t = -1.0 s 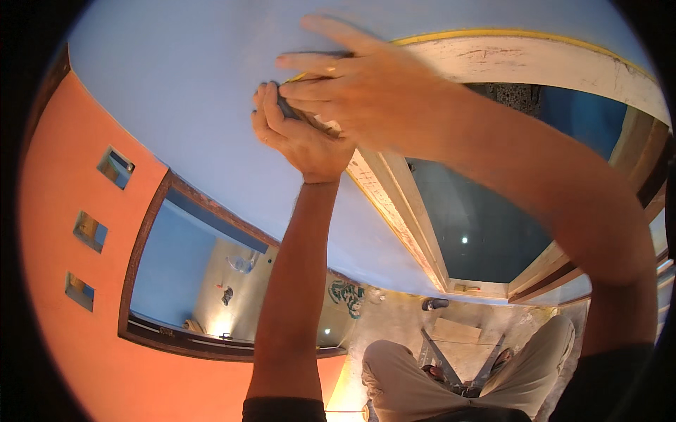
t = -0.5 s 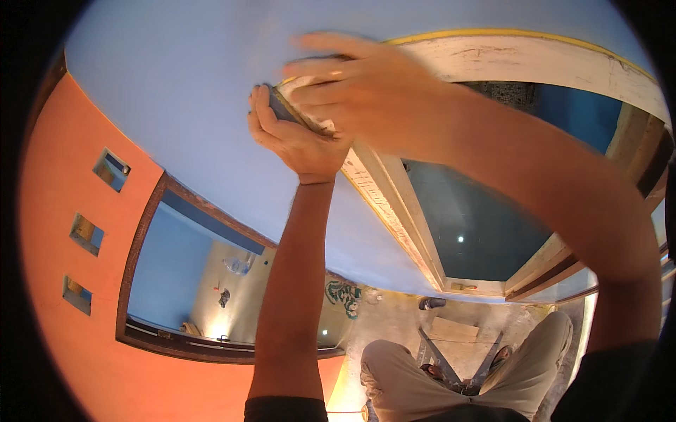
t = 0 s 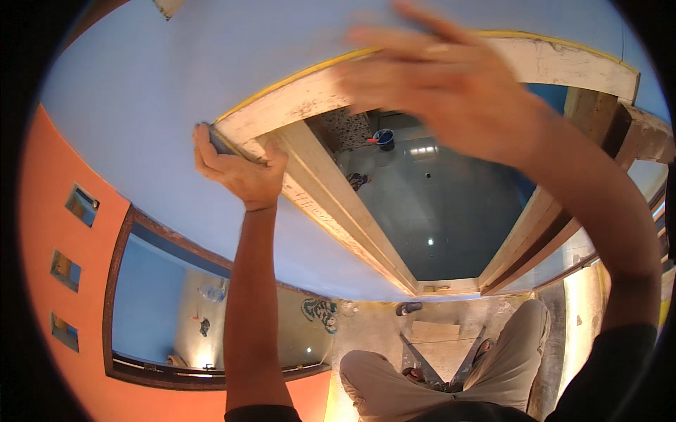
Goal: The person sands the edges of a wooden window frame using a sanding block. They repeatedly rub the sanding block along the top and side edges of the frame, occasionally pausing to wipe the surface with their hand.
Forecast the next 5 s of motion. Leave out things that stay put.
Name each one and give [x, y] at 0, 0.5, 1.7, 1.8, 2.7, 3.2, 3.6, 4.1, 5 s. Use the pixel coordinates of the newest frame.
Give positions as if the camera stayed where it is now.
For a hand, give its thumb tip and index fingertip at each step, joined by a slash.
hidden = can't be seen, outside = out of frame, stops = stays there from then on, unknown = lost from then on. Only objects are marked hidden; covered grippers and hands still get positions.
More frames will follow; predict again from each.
reddish-brown sandpaper piece: hidden hidden [524, 74] [530, 75] hidden hidden hidden [545, 76] [475, 70]
left hand: [267, 134]/[201, 130] [268, 135]/[205, 126] [264, 137]/[205, 128] [265, 132]/[208, 122] stops
right hand: [404, 103]/[368, 95] [411, 103]/[362, 105] [531, 88]/[495, 71] [553, 89]/[523, 61] [438, 98]/[388, 96] [403, 103]/[356, 101] [372, 106]/[333, 103] [560, 82]/[535, 67] [400, 101]/[362, 92]

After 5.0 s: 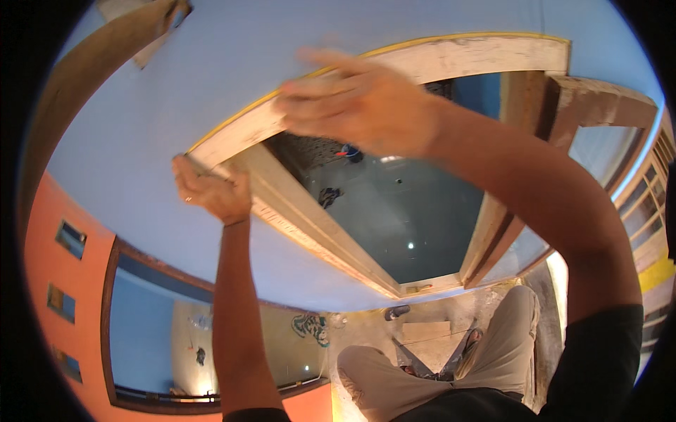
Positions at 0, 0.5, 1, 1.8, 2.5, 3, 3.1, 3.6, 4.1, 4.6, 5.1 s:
reddish-brown sandpaper piece: [385, 83] [344, 94] [353, 97] [308, 111] [273, 126] [375, 82] [398, 74] [507, 55] [536, 59] [533, 59] [510, 57]
left hand: [231, 160]/[180, 160] [233, 165]/[179, 161] [234, 161]/[178, 161] [239, 163]/[185, 157] [233, 166]/[182, 161] [318, 96]/[299, 43] [344, 58]/[334, 3] [358, 55]/[341, 1] [363, 62]/[341, 4] [362, 63]/[339, 5] [371, 66]/[345, 8]
right hand: [324, 123]/[292, 121] [388, 116]/[344, 108] [394, 123]/[337, 108] [309, 121]/[252, 128] [322, 133]/[254, 137] [478, 123]/[439, 71] [409, 148]/[356, 101] [529, 122]/[491, 58] [552, 115]/[526, 56] [553, 109]/[523, 57] [553, 91]/[522, 64]

